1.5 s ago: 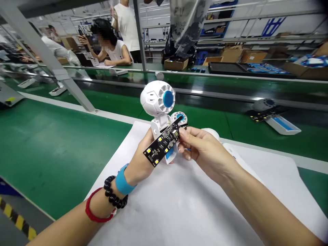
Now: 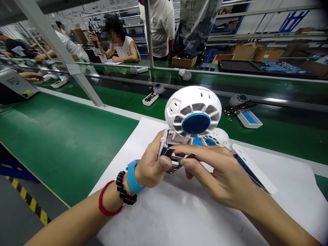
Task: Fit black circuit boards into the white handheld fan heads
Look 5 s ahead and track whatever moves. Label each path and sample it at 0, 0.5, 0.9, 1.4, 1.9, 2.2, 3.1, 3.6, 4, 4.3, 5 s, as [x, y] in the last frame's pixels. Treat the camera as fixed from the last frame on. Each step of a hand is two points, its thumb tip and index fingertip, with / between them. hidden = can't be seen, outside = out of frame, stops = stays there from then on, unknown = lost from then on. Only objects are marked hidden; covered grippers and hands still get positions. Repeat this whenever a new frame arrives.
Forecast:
white handheld fan with black circuit board: [183, 133] [197, 141] [195, 142] [193, 137] [187, 133] [185, 130] [196, 128] [158, 140] [188, 109] [214, 102] [221, 93]
white handheld fan with black circuit board: [243, 111] [243, 111] [243, 111] [243, 111] [243, 111] [243, 111] [243, 111] [243, 111] [243, 111] [161, 88] [232, 121]
left hand: [166, 157]/[184, 134] [182, 176]/[184, 132] [185, 174]/[187, 134] [169, 170]/[194, 140] [165, 159]/[184, 131] [167, 152]/[184, 140] [194, 160]/[188, 148] [166, 126]/[167, 131] [160, 107]/[161, 107] [160, 100]/[154, 96] [190, 144]/[193, 110]
right hand: [184, 159]/[168, 153] [187, 168]/[175, 166] [188, 170]/[169, 159] [180, 177]/[167, 162] [177, 164]/[170, 157] [178, 152]/[183, 137] [181, 126]/[183, 127] [159, 146]/[164, 126] [189, 124]/[184, 120] [214, 107]/[214, 107] [260, 83]/[228, 92]

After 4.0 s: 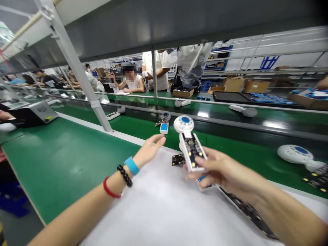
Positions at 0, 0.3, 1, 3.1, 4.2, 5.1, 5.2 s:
white handheld fan with black circuit board: [190, 142] [214, 133] [147, 127] stops
white handheld fan with black circuit board: [165, 123] [162, 121] [224, 160] [200, 170] [193, 165] [192, 156] [190, 157]
left hand: [165, 137]/[166, 136] [165, 127]/[159, 123] [194, 178]/[193, 147] unknown
right hand: [192, 156]/[187, 151] [214, 137]/[214, 137] [240, 131]/[221, 130] [193, 198]/[175, 179] [188, 185]/[178, 177] [187, 162]/[186, 153] [187, 163]/[186, 152]

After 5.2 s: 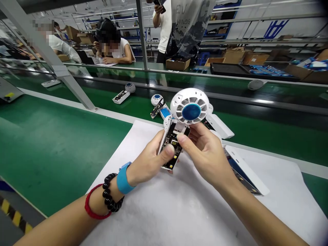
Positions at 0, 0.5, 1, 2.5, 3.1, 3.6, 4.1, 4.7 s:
white handheld fan with black circuit board: [180, 127] [181, 129] [193, 138] [189, 136] [197, 141] [194, 140] [187, 133] [189, 138]
left hand: [174, 145]/[180, 135] [151, 147]/[180, 144] [158, 160]/[192, 145] unknown
right hand: [176, 134]/[176, 123] [172, 166]/[169, 157] [175, 169]/[170, 175] [170, 165]/[161, 156] [176, 173]/[169, 161] [175, 167]/[167, 159] [172, 162]/[162, 154] [174, 164]/[163, 160]

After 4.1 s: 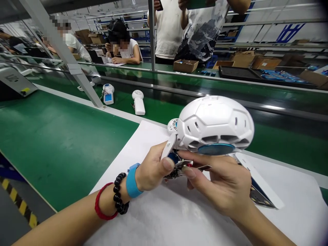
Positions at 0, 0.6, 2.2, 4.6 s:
white handheld fan with black circuit board: [201, 137] [202, 142] [193, 123] [199, 143]
left hand: [172, 157]/[201, 154] [174, 160]/[199, 155] [178, 160]/[181, 139] [191, 177]/[176, 144]
right hand: [183, 165]/[174, 157] [185, 168]/[173, 162] [192, 152]/[195, 145] [177, 164]/[177, 148]

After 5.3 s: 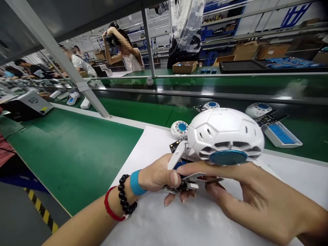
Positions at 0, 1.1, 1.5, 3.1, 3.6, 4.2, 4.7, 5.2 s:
white handheld fan with black circuit board: hidden [198, 146] [198, 148] [200, 145] [177, 132] [180, 168] [161, 157] [183, 102]
white handheld fan with black circuit board: [209, 107] [209, 107] [209, 107] [209, 107] [209, 107] [209, 107] [209, 107] [116, 103]
left hand: [181, 177]/[200, 183] [181, 178]/[195, 178] [182, 176]/[196, 181] [203, 191]/[196, 163] [187, 164]/[181, 150] [195, 163]/[184, 161] [170, 135]/[177, 145] [124, 105]/[121, 102]
right hand: [210, 183]/[172, 172] [205, 174]/[183, 158] [208, 180]/[178, 164] [188, 146]/[189, 144] [180, 129]/[177, 128] [178, 130]/[178, 130] [182, 119]/[179, 113] [194, 109]/[194, 114]

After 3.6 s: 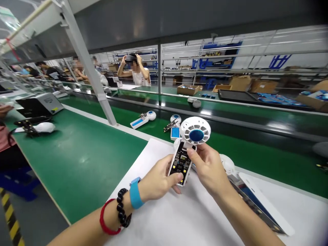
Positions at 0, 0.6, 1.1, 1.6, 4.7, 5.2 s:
white handheld fan with black circuit board: [188, 148] [189, 172] [178, 163] [189, 123] [140, 109] [140, 109]
white handheld fan with black circuit board: [143, 120] [143, 120] [143, 120] [127, 113] [119, 144] [119, 144]
white handheld fan with black circuit board: [36, 128] [36, 128] [36, 128] [36, 128] [37, 122] [46, 124]
left hand: [190, 175]/[184, 165] [197, 176]/[187, 175] [180, 150]/[182, 159] [133, 116]/[131, 113] [54, 126]/[46, 123] [59, 127]/[51, 123]
right hand: [186, 146]/[183, 144] [186, 146]/[184, 146] [190, 138]/[185, 133] [196, 129]/[196, 133] unknown

